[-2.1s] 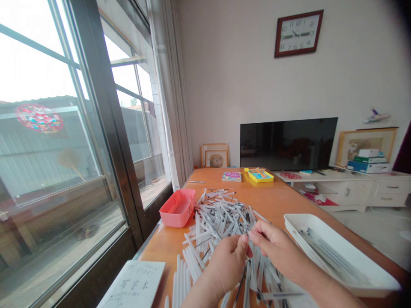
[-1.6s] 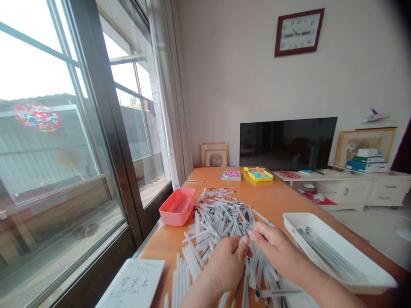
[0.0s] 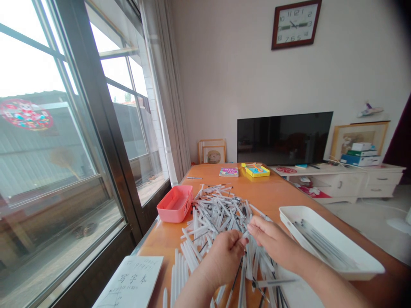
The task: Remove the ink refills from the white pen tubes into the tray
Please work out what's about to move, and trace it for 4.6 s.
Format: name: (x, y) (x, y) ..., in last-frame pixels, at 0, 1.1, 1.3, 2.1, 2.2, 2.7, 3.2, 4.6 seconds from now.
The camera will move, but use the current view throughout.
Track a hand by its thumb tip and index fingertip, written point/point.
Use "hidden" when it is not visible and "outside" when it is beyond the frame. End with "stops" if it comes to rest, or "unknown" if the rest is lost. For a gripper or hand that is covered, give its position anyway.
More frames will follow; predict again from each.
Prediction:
translucent white pen tube: (245, 236) (247, 238) (244, 237) (221, 222) (221, 221) (214, 217) (211, 218) (224, 223)
left hand: (247, 240)/(246, 255) (247, 245)/(246, 254) (246, 245)/(245, 250) (229, 220)/(228, 226) (229, 219)/(228, 226) (220, 215)/(220, 219) (214, 212)/(213, 217) (219, 215)/(216, 219)
right hand: (250, 225)/(259, 240) (249, 223)/(262, 237) (248, 221)/(261, 236) (275, 271)/(261, 261) (274, 271)/(260, 263) (248, 239)/(251, 245) (248, 228)/(243, 227) (240, 228)/(240, 229)

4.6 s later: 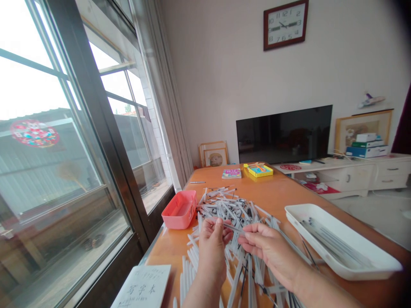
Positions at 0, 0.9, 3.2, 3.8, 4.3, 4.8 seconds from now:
left hand: (224, 219)/(221, 223) (227, 219)/(223, 225) (211, 216)/(210, 219) (207, 215)/(207, 219) (210, 216)/(210, 219) (223, 220)/(223, 224)
right hand: (245, 231)/(246, 232) (245, 226)/(245, 230) (281, 226)/(281, 232) (249, 238)/(241, 241) (250, 228)/(244, 230) (269, 259)/(267, 256)

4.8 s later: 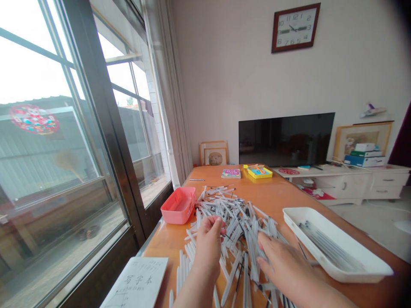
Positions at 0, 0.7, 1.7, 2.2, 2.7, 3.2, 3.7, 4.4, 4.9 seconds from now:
translucent white pen tube: hidden hidden hidden (237, 259) (240, 244) (253, 245) (257, 247) (239, 240) (222, 235)
black ink refill: hidden (253, 241) (278, 239) (259, 257) (277, 225) (280, 225) (273, 234) hidden hidden
left hand: (223, 217)/(222, 221) (238, 222)/(237, 224) (227, 228)/(226, 229) (235, 269)/(237, 269) (240, 251)/(241, 248) (257, 253)/(259, 250) (258, 258)/(259, 255) (239, 244)/(242, 238) (224, 224)/(226, 230)
right hand: (266, 257)/(264, 254) (261, 251)/(264, 252) (273, 238)/(277, 239) (258, 258)/(248, 250) (276, 224)/(267, 225) (281, 222)/(275, 225) (274, 227)/(269, 232) (276, 227)/(269, 219) (263, 247)/(258, 249)

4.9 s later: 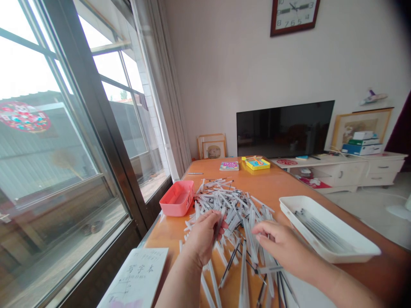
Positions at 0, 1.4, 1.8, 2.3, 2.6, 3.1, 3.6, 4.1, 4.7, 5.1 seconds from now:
translucent white pen tube: (219, 225) (219, 226) (230, 232) (243, 240) (245, 239) (246, 238) (247, 238) (251, 238) stops
left hand: (221, 215)/(223, 220) (223, 218)/(224, 222) (235, 222)/(237, 227) (249, 232)/(252, 238) (250, 233)/(251, 239) (252, 235)/(252, 241) (254, 235)/(252, 243) (260, 239)/(254, 245) stops
right hand: (259, 234)/(253, 237) (243, 226)/(241, 228) (251, 215)/(246, 214) (262, 221)/(256, 222) (260, 224)/(255, 226) (259, 228)/(254, 229) (259, 230)/(255, 233) (257, 226)/(270, 243) (258, 229)/(272, 244) (260, 225)/(270, 245)

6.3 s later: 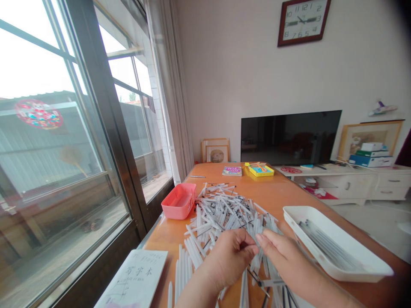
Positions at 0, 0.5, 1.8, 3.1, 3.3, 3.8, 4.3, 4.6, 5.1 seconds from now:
translucent white pen tube: (254, 243) (260, 246) (194, 211) (201, 218) (213, 223) (231, 231) (240, 231) stops
left hand: (260, 249)/(256, 254) (258, 253)/(251, 265) (200, 208)/(200, 214) (208, 209)/(207, 216) (216, 211)/(214, 217) (229, 215)/(225, 222) (236, 216)/(231, 222) (237, 216)/(234, 224) (236, 217)/(233, 224)
right hand: (259, 238)/(269, 255) (265, 233)/(277, 249) (220, 211)/(218, 215) (238, 241)/(235, 242) (245, 253)/(243, 254) (245, 249)/(242, 251) (250, 240)/(248, 249) stops

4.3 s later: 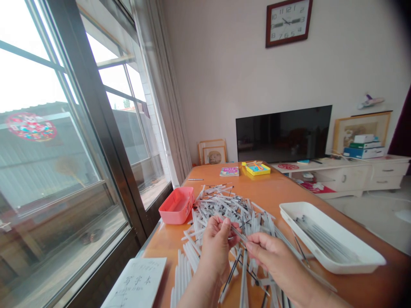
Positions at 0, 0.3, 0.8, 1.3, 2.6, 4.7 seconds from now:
translucent white pen tube: (236, 233) (236, 233) (238, 233) (239, 232) (313, 226) hidden
left hand: (231, 218)/(227, 224) (231, 218)/(230, 226) (231, 219)/(229, 226) (232, 220)/(229, 228) (214, 215)/(209, 218) (218, 222)/(218, 224)
right hand: (246, 241)/(245, 250) (247, 242)/(246, 251) (247, 242)/(245, 249) (252, 241)/(249, 246) (308, 225)/(311, 234) (231, 230)/(239, 235)

